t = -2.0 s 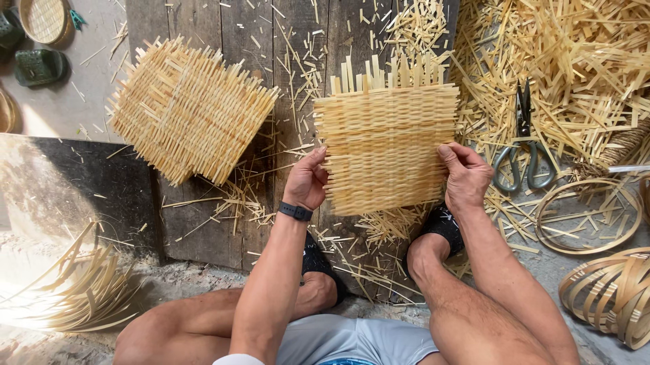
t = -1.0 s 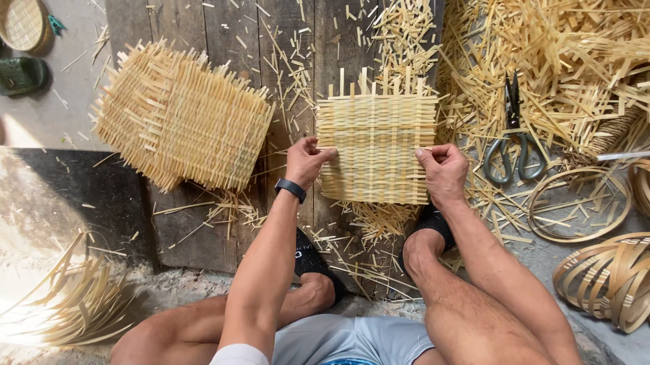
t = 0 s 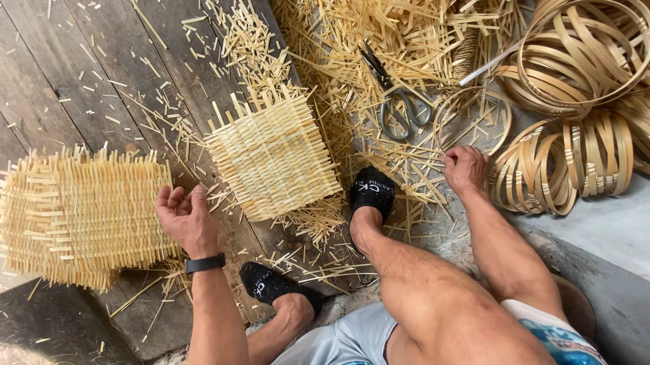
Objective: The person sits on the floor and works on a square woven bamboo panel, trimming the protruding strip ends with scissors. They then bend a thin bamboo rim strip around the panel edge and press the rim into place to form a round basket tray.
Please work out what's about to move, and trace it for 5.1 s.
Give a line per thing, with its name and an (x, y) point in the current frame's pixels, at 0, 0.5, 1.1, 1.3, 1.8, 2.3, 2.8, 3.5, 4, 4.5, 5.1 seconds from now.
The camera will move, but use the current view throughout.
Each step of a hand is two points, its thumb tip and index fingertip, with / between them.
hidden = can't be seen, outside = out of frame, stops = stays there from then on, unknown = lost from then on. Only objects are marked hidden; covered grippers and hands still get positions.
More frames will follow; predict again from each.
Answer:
thin bamboo rim hoop: (473, 124) (442, 146) (333, 347) (333, 314) (190, 231) (261, 236) (272, 159) (270, 152) stops
left hand: (198, 186)/(166, 185) (312, 188)/(304, 175) (210, 190)/(250, 240) (197, 197)/(241, 238) (108, 219)/(140, 207) (155, 182)/(168, 207) (240, 159)/(231, 155) (237, 157)/(233, 156) (243, 158)/(241, 158) stops
right hand: (445, 157)/(449, 155) (429, 158)/(428, 144) (250, 248)/(251, 234) (243, 234)/(257, 223) (295, 123)/(268, 142) (298, 138)/(294, 169) (315, 126)/(317, 121) (313, 127)/(315, 119) (315, 125)/(317, 119) (317, 122)/(319, 115) (270, 166)/(283, 153)

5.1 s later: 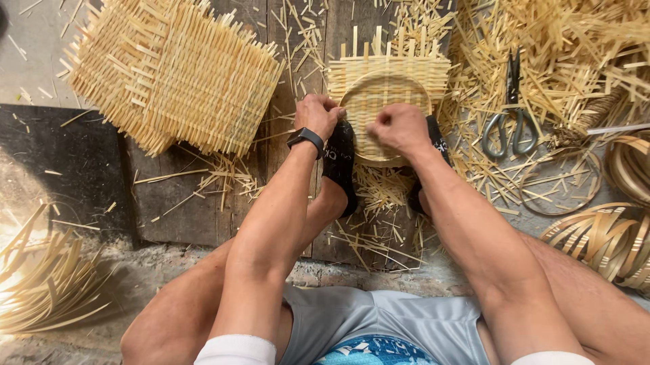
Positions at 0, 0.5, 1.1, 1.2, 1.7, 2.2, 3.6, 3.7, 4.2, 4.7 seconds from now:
woven bamboo panel: (387, 101) (408, 94) (395, 96) (394, 97) (487, 92) (487, 92) (487, 92) (487, 92) (487, 92) (531, 130)
thin bamboo rim hoop: (385, 118) (396, 106) (388, 112) (387, 115) (394, 117) (404, 120) (404, 120) (404, 120) (404, 120) (423, 127)
large metal scissors: (511, 114) (511, 114) (511, 114) (511, 114) (511, 114) (506, 109) (458, 146) (463, 157) (463, 139) (444, 131)
round dark wooden mold: hidden hidden hidden hidden (384, 107) (378, 119) (378, 133) (384, 130) (399, 131) (396, 136)
left hand: (340, 110)/(334, 107) (390, 75)/(388, 73) (383, 75)/(381, 79) (381, 75)/(376, 83) (391, 90)/(375, 79) (377, 163)/(371, 128) (383, 164)/(385, 116) (399, 159)/(387, 108) (414, 159)/(399, 113) (398, 170)/(405, 121)
right hand: (366, 130)/(380, 125) (367, 149)/(364, 108) (395, 75)/(391, 77) (393, 77)/(392, 90) (587, 105)/(586, 106) (488, 139)/(515, 125) (441, 160)/(456, 164) (451, 168)/(474, 166) (465, 148)/(485, 144) (448, 142)/(473, 138)

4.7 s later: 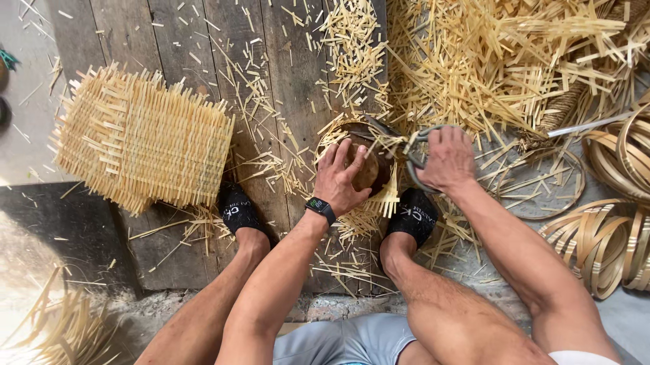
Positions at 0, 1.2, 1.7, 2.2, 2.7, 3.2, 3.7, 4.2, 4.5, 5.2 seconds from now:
woven bamboo panel: (388, 182) (368, 135) (358, 129) (351, 131) (334, 140) (336, 142) (353, 131) hidden hidden hidden
round dark wooden mold: (359, 160) (358, 167) (350, 165) (351, 166) (355, 168) (353, 170) (347, 166) stops
left hand: (368, 192)/(363, 145) (361, 194)/(355, 146) (364, 185)/(338, 141) (364, 188)/(342, 141) (367, 192)/(360, 148) (355, 201)/(368, 157) (364, 187)/(348, 141) (360, 192)/(355, 143) (362, 195)/(362, 144) (345, 206)/(372, 167)
right hand: (417, 156)/(441, 148) (423, 146)/(442, 144) (423, 163)/(446, 142) (430, 150)/(432, 147) (422, 156)/(432, 142) (423, 151)/(427, 146) (414, 155)/(425, 151) (418, 146)/(430, 151) (416, 142)/(429, 143) (426, 150)/(439, 156)

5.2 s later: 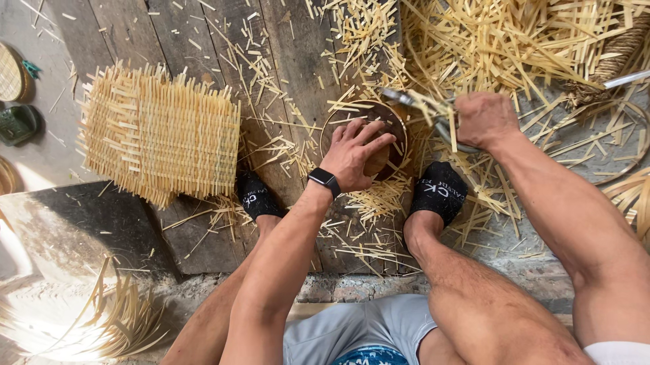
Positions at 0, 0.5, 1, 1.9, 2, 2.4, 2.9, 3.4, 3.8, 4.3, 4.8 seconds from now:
woven bamboo panel: hidden hidden hidden hidden hidden (376, 142) (374, 135) (373, 114) (380, 108) (382, 105) (328, 123)
thin bamboo rim hoop: (364, 141) (364, 144) (361, 144) (375, 145) (376, 145) (376, 141) (374, 135) (377, 116) (382, 110) (384, 105) (328, 123)
large metal scissors: (435, 112) (478, 155) (489, 64) (473, 76) stops
round dark wooden mold: (366, 142) (365, 144) (361, 147) (375, 147) (376, 147) (375, 139) (375, 135) (391, 120) (395, 118) (396, 117) (449, 108)
left hand: (365, 182)/(392, 138) (393, 161)/(361, 114) (342, 110)/(333, 104) (332, 134)/(330, 136) (336, 141)/(336, 139) (329, 136)/(332, 138) (352, 154)/(352, 153) (377, 151)/(356, 117) (367, 143)/(343, 116) (370, 134)/(360, 105) (275, 115)/(294, 136)
right hand: (455, 113)/(470, 117) (475, 176)/(491, 169) (465, 94)/(500, 90) (413, 156)/(412, 152) (414, 154)/(413, 151) (414, 154)/(412, 152) (402, 159)/(401, 161) (383, 147)/(418, 102) (381, 146)/(417, 100) (379, 144)/(415, 101) (482, 121)/(457, 104)

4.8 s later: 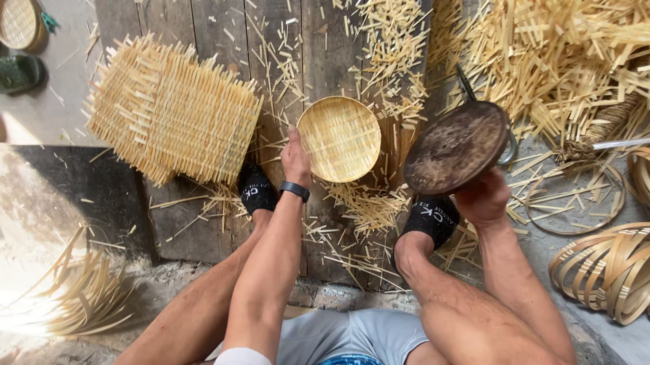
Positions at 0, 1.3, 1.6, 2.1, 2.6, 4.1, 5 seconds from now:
woven bamboo panel: (338, 139) hidden hidden hidden hidden outside outside
woven bamboo panel: (205, 124) (203, 108) (189, 112) (368, 146) (360, 153) (355, 156) (355, 156)
thin bamboo rim hoop: (338, 139) hidden hidden hidden hidden outside outside
thin bamboo rim hoop: (575, 198) (575, 198) (575, 198) (575, 198) (575, 198) (483, 201) (375, 97)
round dark wooden mold: (457, 148) (365, 144) (366, 142) hidden hidden hidden hidden
left hand: (290, 122)/(303, 145) (242, 141)/(208, 102) (218, 129)/(205, 99) (352, 172)/(330, 140) (325, 158)/(315, 154) (379, 160)/(406, 158) (247, 103)/(272, 110)
right hand: (484, 165)/(463, 145) (401, 163)/(397, 159) (423, 151)/(421, 145) (406, 154)/(411, 145) (412, 162)/(421, 153) (407, 186)/(410, 166) (466, 88)/(424, 113)

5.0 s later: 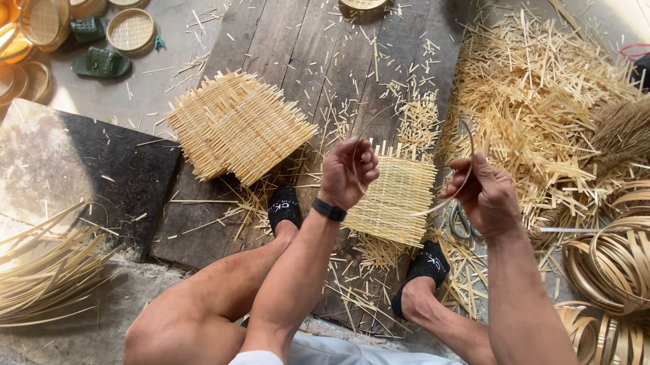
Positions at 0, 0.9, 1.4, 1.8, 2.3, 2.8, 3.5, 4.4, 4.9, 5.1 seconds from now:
woven bamboo panel: (391, 197) (391, 197) (391, 197) (391, 197) (391, 197) (393, 197) (390, 197) (409, 204) stops
thin bamboo rim hoop: (411, 162) (389, 197) (377, 208) (376, 207) (378, 210) (382, 209) (384, 208) (384, 214) stops
large metal scissors: (463, 213) (463, 213) (463, 213) (463, 213) (463, 213) (463, 213) (463, 213) (463, 213) (452, 227) (452, 228)
round dark wooden mold: hidden hidden hidden hidden hidden hidden hidden (387, 204) (372, 213) (369, 217)
left hand: (349, 134)/(362, 143) (355, 179)/(352, 174) (347, 197)/(345, 191) (345, 197)/(343, 192) (348, 198)/(346, 195) (363, 186)/(359, 175) (390, 176)/(388, 176) (389, 197)/(392, 176) (366, 247)/(373, 212) (372, 245)/(383, 204)
right hand: (485, 154)/(459, 164) (427, 197)/(429, 193) (412, 210)/(416, 207) (410, 210)/(414, 205) (413, 213)/(417, 208) (396, 214)/(414, 189) (383, 196)/(390, 180) (532, 239)/(535, 237) (451, 249)/(475, 237) (451, 247)/(476, 240)

